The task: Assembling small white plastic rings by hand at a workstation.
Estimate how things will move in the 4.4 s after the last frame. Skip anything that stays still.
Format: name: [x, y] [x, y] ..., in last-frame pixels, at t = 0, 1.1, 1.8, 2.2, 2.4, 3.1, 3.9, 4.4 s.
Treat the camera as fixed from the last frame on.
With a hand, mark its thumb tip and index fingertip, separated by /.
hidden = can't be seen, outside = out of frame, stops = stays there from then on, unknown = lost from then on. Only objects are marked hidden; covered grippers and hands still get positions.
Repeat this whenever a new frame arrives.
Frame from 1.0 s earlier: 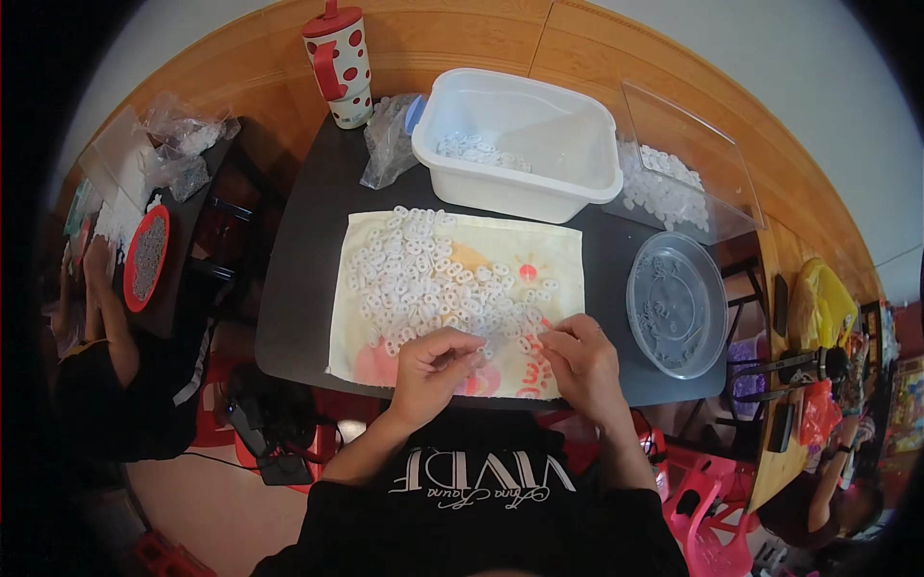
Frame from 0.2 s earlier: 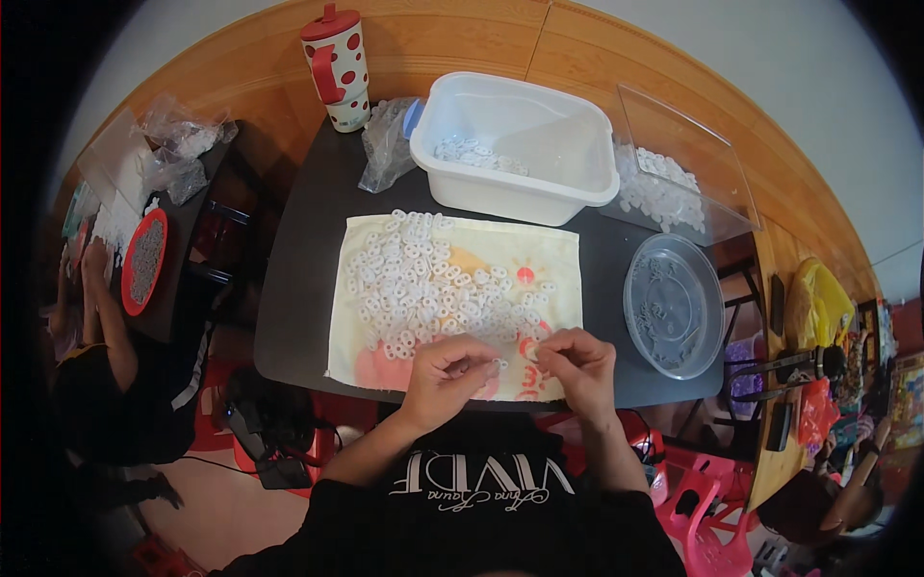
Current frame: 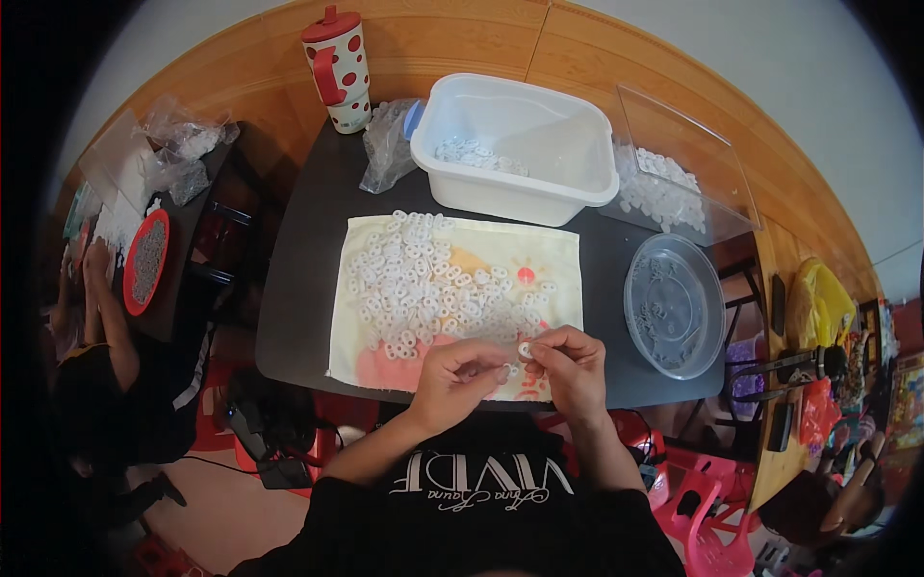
left hand: [501, 375]/[510, 359] [501, 373]/[508, 348] [489, 373]/[497, 360] [486, 378]/[497, 367] [484, 380]/[494, 370] [486, 380]/[500, 365] [478, 370]/[486, 359] [477, 369]/[483, 355]
right hand: [534, 350]/[533, 346] [520, 368]/[518, 359] [515, 374]/[508, 367] [515, 382]/[506, 374] [514, 384]/[505, 373] [510, 380]/[504, 374] [541, 318]/[531, 305] [533, 342]/[533, 335]

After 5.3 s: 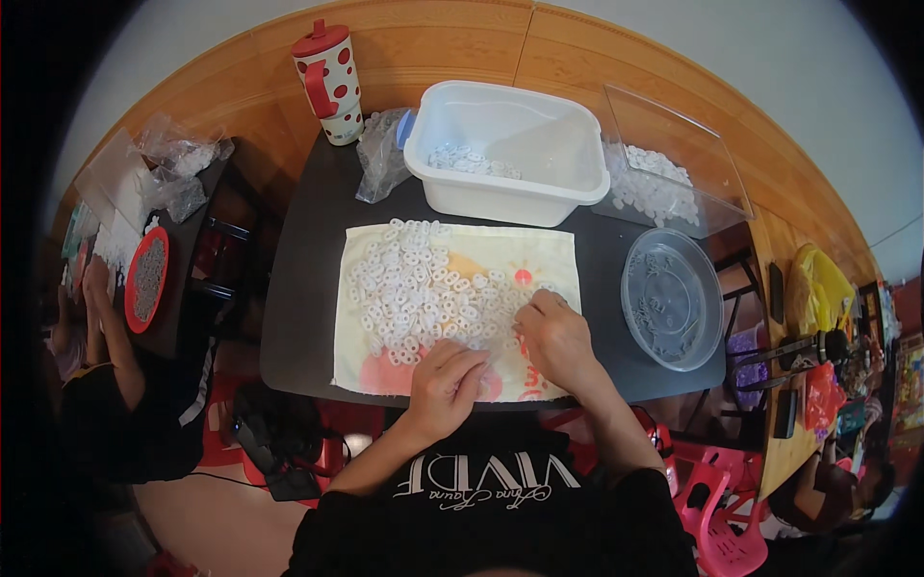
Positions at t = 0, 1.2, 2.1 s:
left hand: [478, 367]/[484, 354] [516, 373]/[524, 361] [501, 368]/[506, 357]
right hand: [522, 328]/[525, 324] [529, 375]/[532, 366] [642, 313]/[636, 306]

